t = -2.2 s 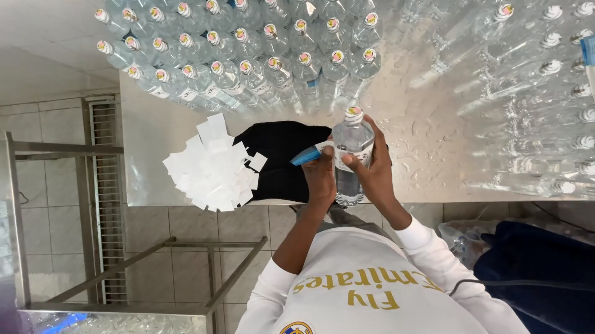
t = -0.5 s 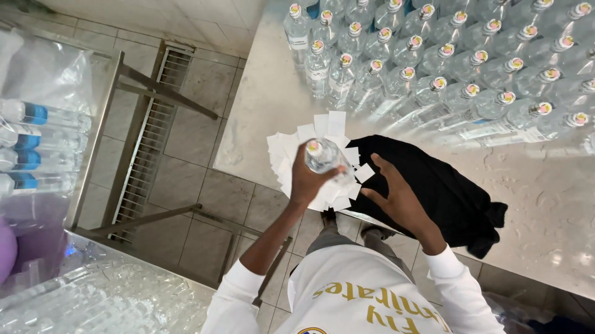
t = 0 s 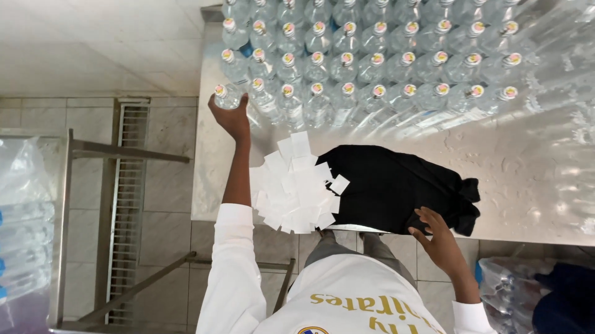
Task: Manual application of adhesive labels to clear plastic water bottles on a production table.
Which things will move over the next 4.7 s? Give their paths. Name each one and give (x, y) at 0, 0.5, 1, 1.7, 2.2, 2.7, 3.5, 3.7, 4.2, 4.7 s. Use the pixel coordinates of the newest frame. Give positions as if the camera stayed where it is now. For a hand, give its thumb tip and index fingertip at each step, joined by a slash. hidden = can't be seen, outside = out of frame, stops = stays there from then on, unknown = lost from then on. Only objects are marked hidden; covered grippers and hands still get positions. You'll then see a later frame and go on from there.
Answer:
clear plastic water bottle: (230, 98) (244, 92) stops
clear plastic water bottle: outside outside outside (442, 191) (392, 189) (375, 182) stops
blue and white adhesive label: hidden hidden hidden hidden hidden hidden outside outside outside (542, 221)
left hand: (246, 93)/(214, 94) (241, 98)/(210, 104) (337, 249)/(320, 240) (350, 231)/(334, 211) (289, 263)/(281, 251) (364, 214)/(360, 204) (425, 202)/(420, 191) (440, 195)/(434, 182) (555, 203)/(555, 188) (571, 220)/(560, 202)
right hand: (410, 231)/(416, 210) (518, 159)/(541, 143) (558, 88)/outside (433, 175)/(448, 174) (400, 185)/(405, 178) (461, 214)/(456, 205) outside outside outside (579, 229)/(591, 208)

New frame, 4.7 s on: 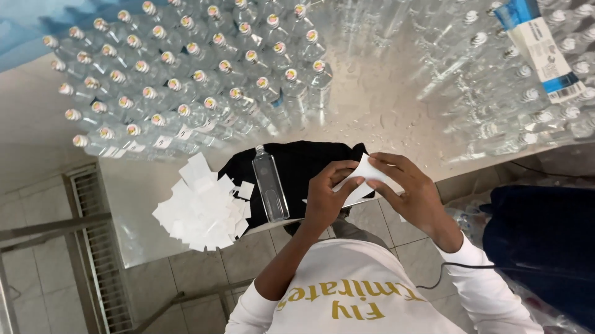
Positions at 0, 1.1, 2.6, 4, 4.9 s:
blue and white adhesive label: (361, 182) (309, 211) (221, 263) (248, 253) (219, 233)
left hand: (363, 177)/(357, 162) (296, 213)/(293, 201) (192, 292)/(194, 284) (233, 258)/(232, 247) (187, 246)/(188, 233)
right hand: (370, 183)/(369, 163) (310, 188)/(305, 183) (202, 275)/(193, 273) (237, 251)/(235, 249) (211, 221)/(214, 222)

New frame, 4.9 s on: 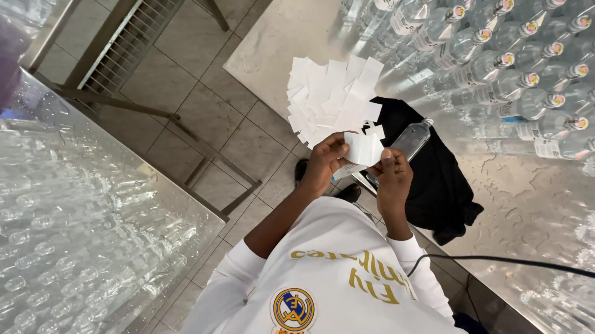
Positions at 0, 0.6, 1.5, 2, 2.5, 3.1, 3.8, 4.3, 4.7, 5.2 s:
blue and white adhesive label: (355, 156) (364, 143) (381, 152) (397, 138) (335, 119) (342, 112) (334, 115) (316, 110) (291, 105) (395, 130)
long white backing paper strip: hidden (382, 142) (398, 142) (451, 144) (408, 122) (360, 86) (360, 86) (360, 86) (360, 86) hidden
small white backing paper piece: hidden hidden hidden hidden hidden hidden hidden (335, 118) (349, 106) hidden
left hand: (347, 145)/(353, 135) (357, 141)/(357, 148) (371, 136)/(374, 125) (395, 143)/(397, 136) (332, 126)/(336, 128) (335, 116)/(341, 119) (328, 123)/(333, 124) (313, 117)/(318, 119) (291, 108)/(291, 103) (382, 146)/(396, 140)
right hand: (390, 152)/(380, 153) (400, 153)/(393, 150) (421, 157)/(409, 156) (436, 156)/(424, 159) (405, 133)/(397, 136) (351, 133)/(360, 116) (367, 126)/(353, 126) (341, 120)/(338, 118) (358, 112)/(355, 109) (386, 143)/(398, 130)

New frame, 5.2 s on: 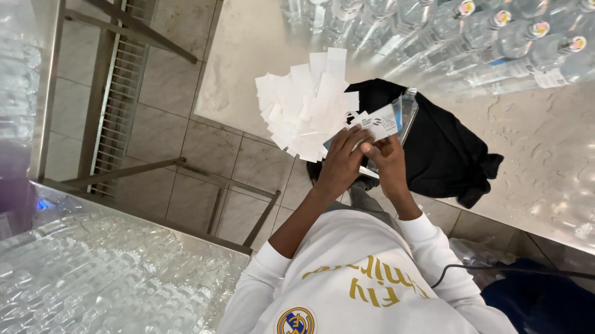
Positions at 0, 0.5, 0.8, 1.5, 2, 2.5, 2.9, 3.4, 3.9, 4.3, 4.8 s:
clear plastic water bottle: (395, 125) (395, 125) (395, 125) (395, 125) (395, 125) (395, 125) (395, 133) (414, 131) (457, 136) (464, 150) (481, 160)
blue and white adhesive label: (370, 127) (422, 141) (421, 135) (413, 119) (410, 118) (409, 119) (405, 120) (421, 117) (461, 142) (469, 145) (484, 157)
left hand: (364, 147)/(374, 138) (399, 139)/(396, 147) (405, 130)/(397, 142) (398, 109)/(386, 125) (398, 111)/(385, 125) (395, 112)/(387, 124) (400, 112)/(391, 126) (395, 118)/(397, 119) (433, 130)/(441, 126) (450, 131)/(453, 137) (479, 157)/(432, 108)
right hand: (364, 145)/(375, 124) (436, 143)/(430, 142) (434, 132)/(431, 137) (421, 118)/(425, 120) (419, 117)/(422, 121) (421, 114)/(422, 120) (415, 119)/(411, 131) (451, 110)/(449, 112) (469, 152)/(513, 125) (464, 180)/(497, 143) (433, 169)/(455, 135)

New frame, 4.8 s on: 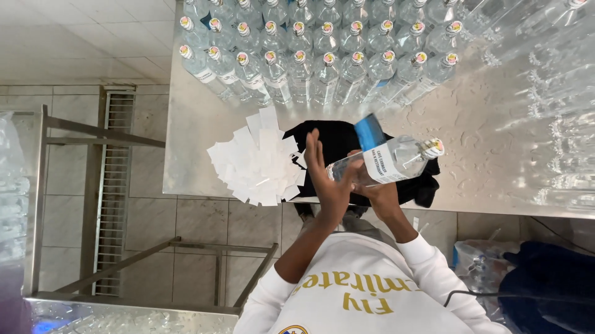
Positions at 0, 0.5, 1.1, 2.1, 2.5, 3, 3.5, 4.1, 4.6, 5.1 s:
clear plastic water bottle: (383, 162) (347, 191) (313, 209) (184, 122) (154, 17) outside outside outside outside hidden
clear plastic water bottle: hidden hidden hidden hidden hidden hidden hidden (537, 19) (537, 19) (436, 129)
blue and white adhesive label: (379, 160) (341, 185) (319, 211) hidden hidden hidden hidden hidden hidden hidden
left hand: (361, 161)/(307, 135) (360, 222)/(327, 191) (308, 255)/(319, 215) (210, 126)/(177, 119) (175, 22)/(151, 22) outside outside (132, 40)/outside (224, 222)/(220, 207) (318, 181)/(317, 172)
right hand: (342, 181)/(355, 149) (326, 185)/(344, 161) (326, 181)/(308, 162) (310, 178)/(310, 152) (373, 229)/(386, 212) (398, 290)/(413, 284) (398, 276)/(408, 272) (465, 172)/(478, 162) (505, 31)/(557, 15) (432, 121)/(446, 121)

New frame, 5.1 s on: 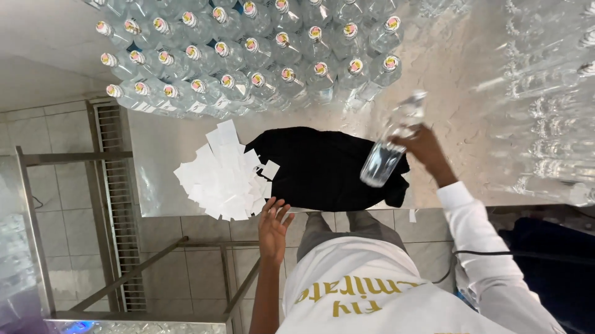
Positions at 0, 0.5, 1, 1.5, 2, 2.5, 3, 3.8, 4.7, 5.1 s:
clear plastic water bottle: (391, 142) (325, 177) (317, 172) (308, 170) (301, 173) stops
blue and white adhesive label: hidden outside outside outside (482, 205) (337, 216) (307, 227) (257, 225) (230, 250) (234, 254)
small white backing paper piece: hidden hidden hidden hidden hidden hidden hidden (265, 168) (233, 215) (239, 225)
left hand: (271, 211)/(273, 199) (273, 203)/(274, 192) (327, 192)/(321, 180) (327, 192)/(322, 183) (439, 218)/(441, 183) (337, 211)/(334, 196) (307, 218)/(308, 207) (252, 223)/(250, 205) (228, 239)/(228, 220) (234, 240)/(234, 222)
right hand: (386, 134)/(406, 128) (333, 169)/(347, 155) outside outside (521, 187)/(529, 178) (339, 221)/(343, 192) (316, 207)/(314, 197) (265, 170)/(266, 162) (242, 229)/(230, 219) (246, 234)/(236, 229)

